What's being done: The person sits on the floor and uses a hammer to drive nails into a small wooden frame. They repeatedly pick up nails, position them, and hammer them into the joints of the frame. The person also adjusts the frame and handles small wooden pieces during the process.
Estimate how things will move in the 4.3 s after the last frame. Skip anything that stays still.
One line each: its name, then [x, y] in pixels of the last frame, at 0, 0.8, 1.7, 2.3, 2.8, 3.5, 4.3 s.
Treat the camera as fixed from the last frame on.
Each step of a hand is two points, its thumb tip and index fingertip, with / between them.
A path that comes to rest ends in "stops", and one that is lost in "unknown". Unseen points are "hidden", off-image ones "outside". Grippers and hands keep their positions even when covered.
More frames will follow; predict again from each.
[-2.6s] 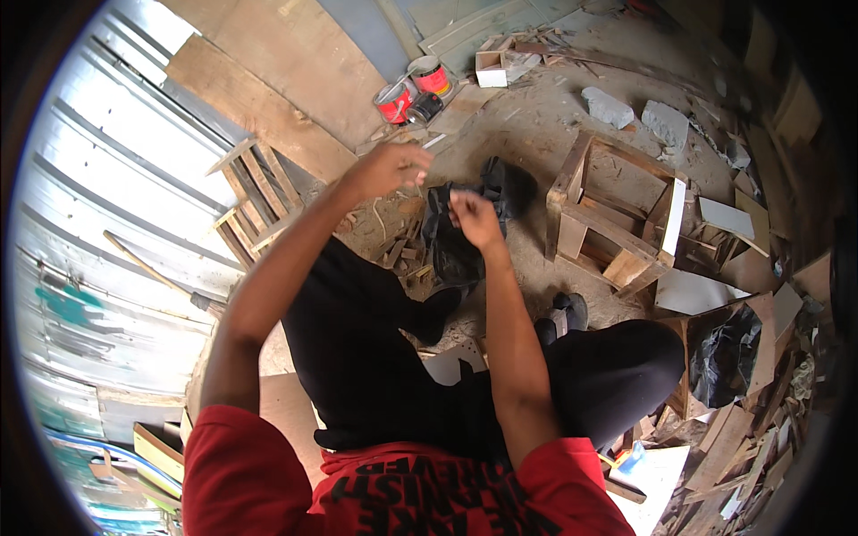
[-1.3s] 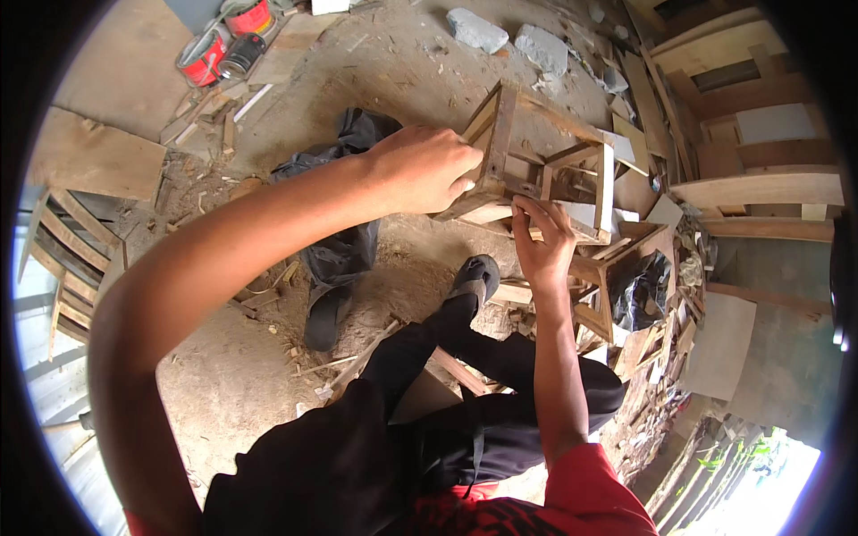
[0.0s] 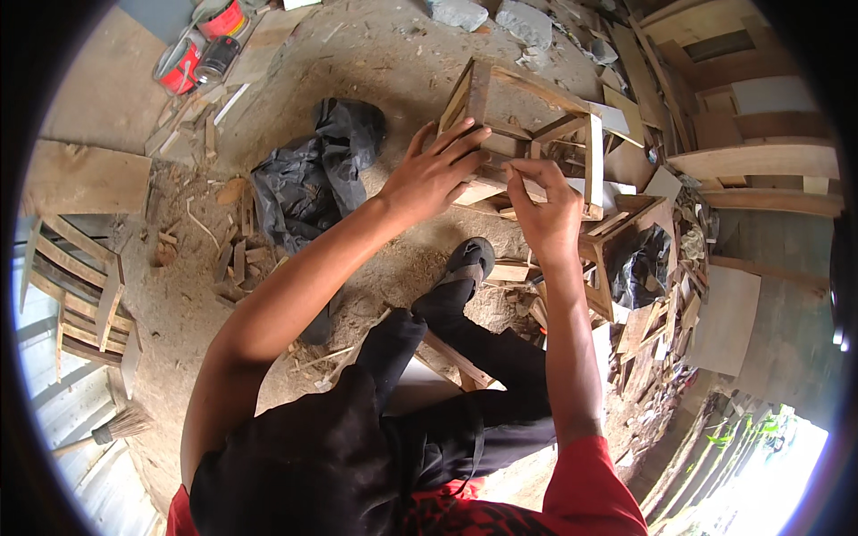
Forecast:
small wooden frame: [523, 145] [536, 156] [546, 148] [534, 152] stops
claw hammer with wooden handle: hidden hidden [556, 287] [570, 297] [472, 326] [487, 329] [463, 323]
small metal nail: hidden [508, 184] [526, 170] [489, 158] [487, 164] [489, 168] [486, 161]
left hand: [465, 184]/[482, 157] [500, 185]/[506, 175] [524, 174]/[527, 168] [483, 158]/[485, 153] [476, 162]/[484, 157] [482, 171]/[489, 162] [476, 164]/[486, 155]
right hand: [515, 175]/[518, 164] [562, 230]/[565, 223] [547, 295]/[563, 286] [554, 293]/[573, 286] [478, 297]/[476, 299] [482, 306]/[484, 306] [452, 314]/[457, 305]

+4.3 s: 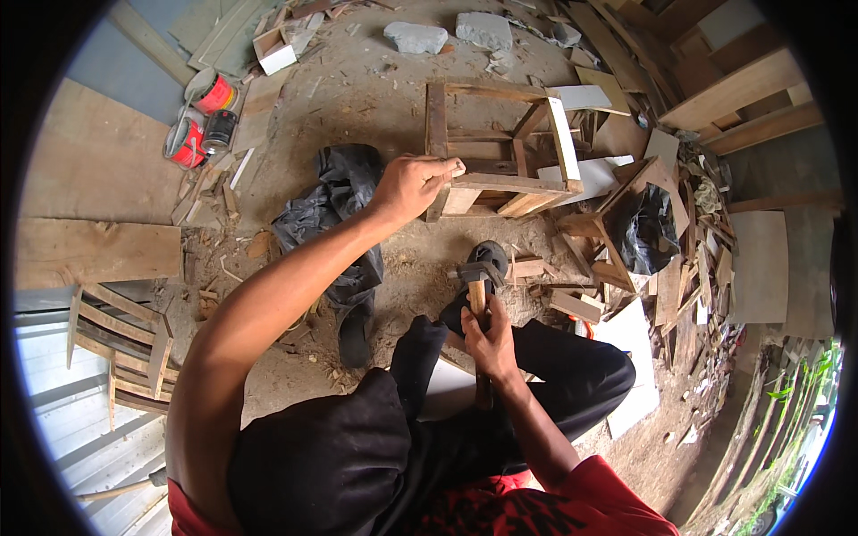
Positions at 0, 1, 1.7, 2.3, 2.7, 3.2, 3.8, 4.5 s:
claw hammer with wooden handle: [479, 319] [514, 198] [510, 192] [500, 194] [501, 183] [497, 200] [510, 180] [532, 196]
right hand: [465, 312]/[471, 304] [503, 201]/[511, 180] [497, 202]/[507, 177] [490, 194]/[500, 170] [488, 195]/[498, 168] [490, 200]/[501, 174] [495, 197]/[506, 169] [517, 207]/[526, 178]

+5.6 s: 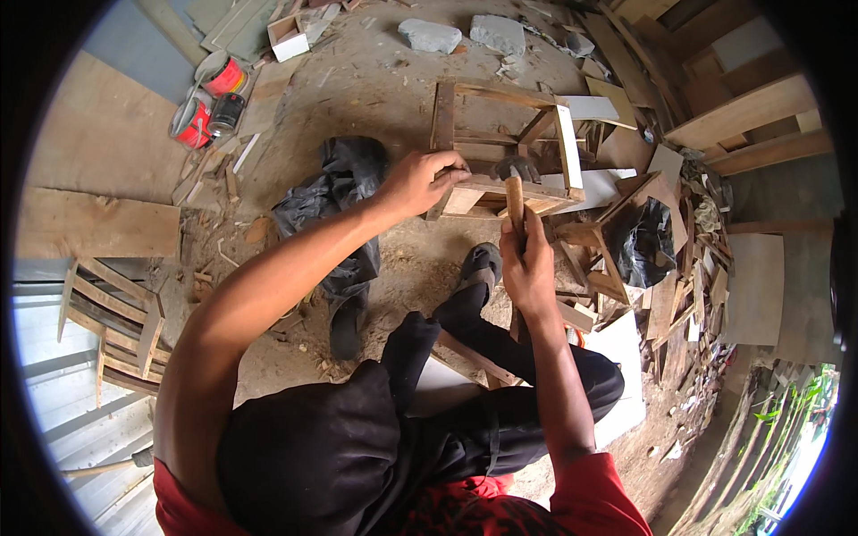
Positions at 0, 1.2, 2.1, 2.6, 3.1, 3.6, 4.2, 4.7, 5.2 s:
claw hammer with wooden handle: [517, 228] [502, 203] [498, 204] [511, 198] [505, 279] [491, 258] [521, 236] [512, 205] [514, 216]
left hand: [467, 174]/[464, 170] [457, 179]/[462, 174] [461, 181]/[463, 175] [454, 192]/[463, 168] stops
right hand: [507, 226]/[517, 211] [499, 206]/[503, 215] [495, 207]/[502, 217] [502, 205]/[507, 220] [523, 259]/[499, 258] [508, 233]/[483, 236] [512, 240]/[507, 239] [504, 216]/[508, 224] [502, 220]/[503, 223]

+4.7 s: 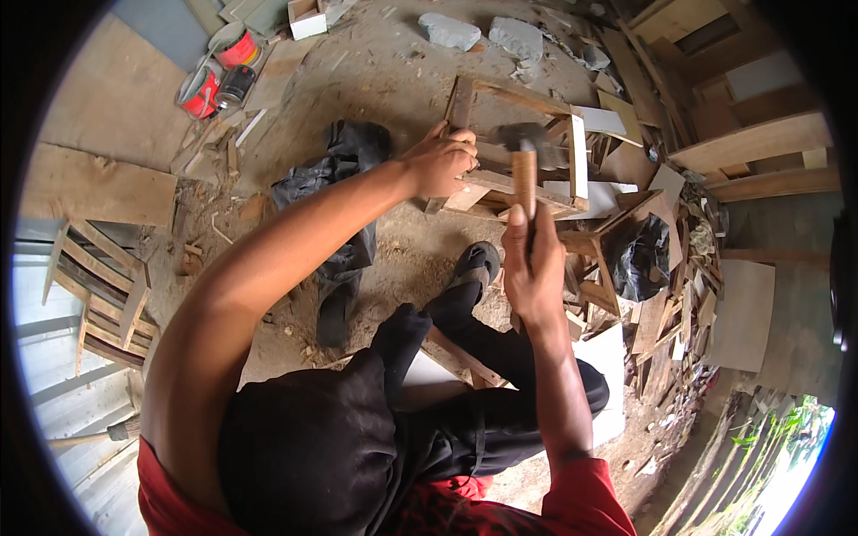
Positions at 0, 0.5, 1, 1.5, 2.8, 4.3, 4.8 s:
claw hammer with wooden handle: [523, 204] [523, 215] [515, 215] [540, 210] [564, 210] [557, 157] [559, 155]
right hand: [514, 213]/[516, 223] [512, 217]/[511, 221] [507, 216]/[503, 220] [517, 218]/[514, 226] [569, 219]/[550, 198] [528, 140]/[532, 166] [521, 145]/[520, 160]

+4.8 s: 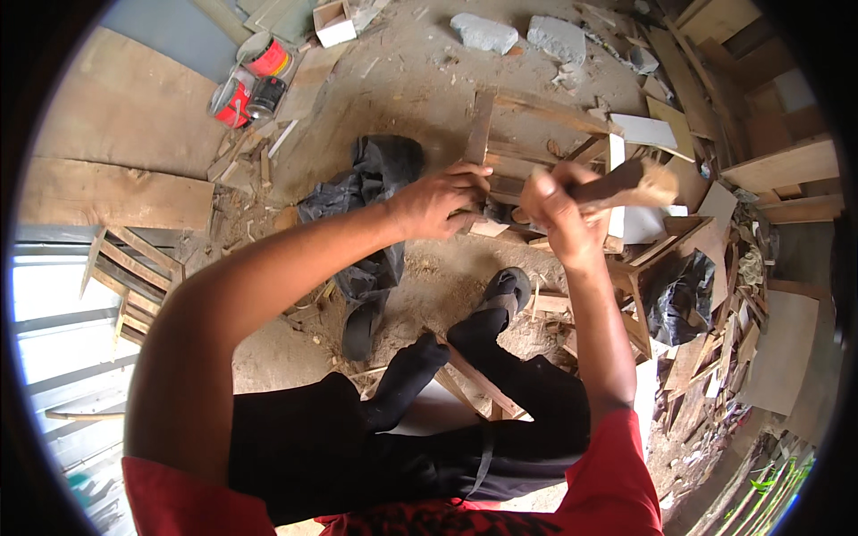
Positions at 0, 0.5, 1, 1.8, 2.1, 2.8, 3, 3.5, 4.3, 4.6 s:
small wooden frame: [544, 172] [544, 166] [463, 157] [546, 174] stops
claw hammer with wooden handle: [576, 198] [569, 223] [582, 232] [608, 358] [606, 371] [597, 410] [590, 389] [597, 343] [570, 337] [569, 345]
small metal nail: hidden hidden [501, 223] hidden hidden [519, 335] [550, 361] [514, 244] [529, 196] [528, 196]
left hand: [480, 224]/[480, 209] [487, 227]/[483, 209] [407, 243]/[395, 226] [526, 258]/[551, 232] [537, 327]/[536, 322] [519, 332]/[504, 337] [547, 361]/[531, 364] [505, 250]/[502, 236] [528, 196]/[527, 193] [526, 194]/[525, 190]
right hand: [529, 187]/[531, 203] [667, 185]/[631, 241] [710, 204]/[690, 238] [675, 374]/[653, 383] [674, 383]/[652, 392] [641, 432]/[612, 432] [637, 400]/[603, 404] [605, 316]/[594, 326] [590, 330]/[589, 337] [577, 343]/[575, 349]

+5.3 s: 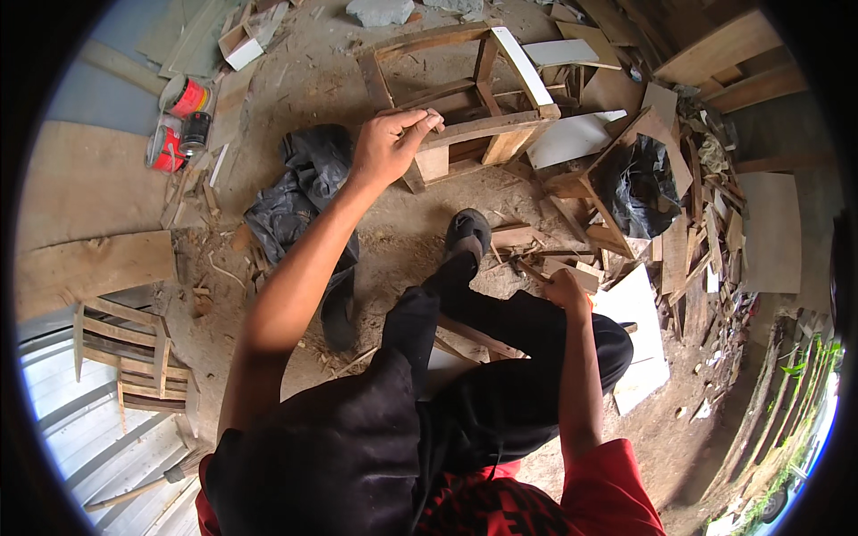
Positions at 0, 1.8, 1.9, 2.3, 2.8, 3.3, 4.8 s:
claw hammer with wooden handle: [543, 279] [494, 156] [492, 165] [493, 164] [500, 140] [491, 161] [508, 170]
left hand: [434, 120]/[437, 120] [443, 134]/[446, 127] [443, 133]/[446, 126] [440, 132]/[443, 125] [442, 131]/[446, 122] [425, 127]/[437, 118] [438, 156]/[429, 132]
right hand: [545, 284]/[551, 285] [516, 242]/[529, 220] [515, 242]/[527, 221] [515, 240]/[531, 222] [509, 244]/[528, 234] [512, 238]/[529, 235] [511, 238]/[526, 241]

